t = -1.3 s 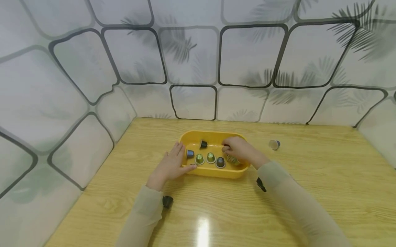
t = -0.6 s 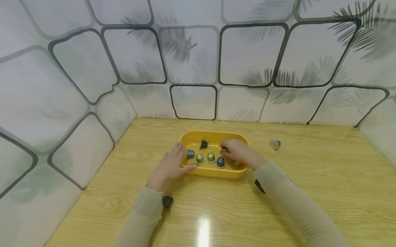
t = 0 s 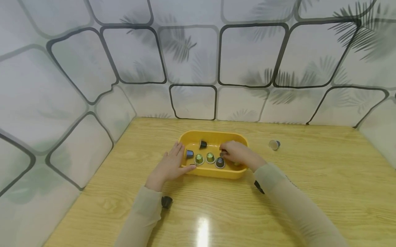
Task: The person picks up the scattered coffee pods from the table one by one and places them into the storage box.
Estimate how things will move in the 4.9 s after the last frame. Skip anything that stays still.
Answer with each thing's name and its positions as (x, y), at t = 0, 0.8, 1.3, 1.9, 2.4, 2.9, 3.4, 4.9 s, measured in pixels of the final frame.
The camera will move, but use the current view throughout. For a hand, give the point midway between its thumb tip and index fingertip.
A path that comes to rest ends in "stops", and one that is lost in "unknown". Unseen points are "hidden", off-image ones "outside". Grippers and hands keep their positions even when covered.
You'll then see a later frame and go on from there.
right hand: (221, 153) (222, 155) (223, 155) (219, 152) (219, 150) (229, 145) (251, 142) (268, 143)

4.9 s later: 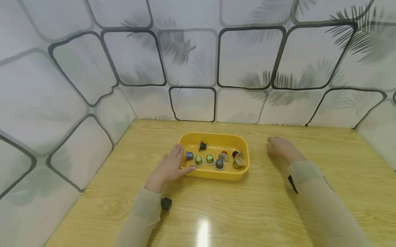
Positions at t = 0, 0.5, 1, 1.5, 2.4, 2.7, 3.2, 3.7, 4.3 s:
dark blue coffee pod with silver lid: hidden hidden (270, 145) (265, 142) (249, 140) (243, 140) (224, 145) (216, 149) hidden
right hand: (267, 145) (268, 147) (267, 147) (261, 144) (244, 140) (237, 140) (220, 145) (213, 150) unknown

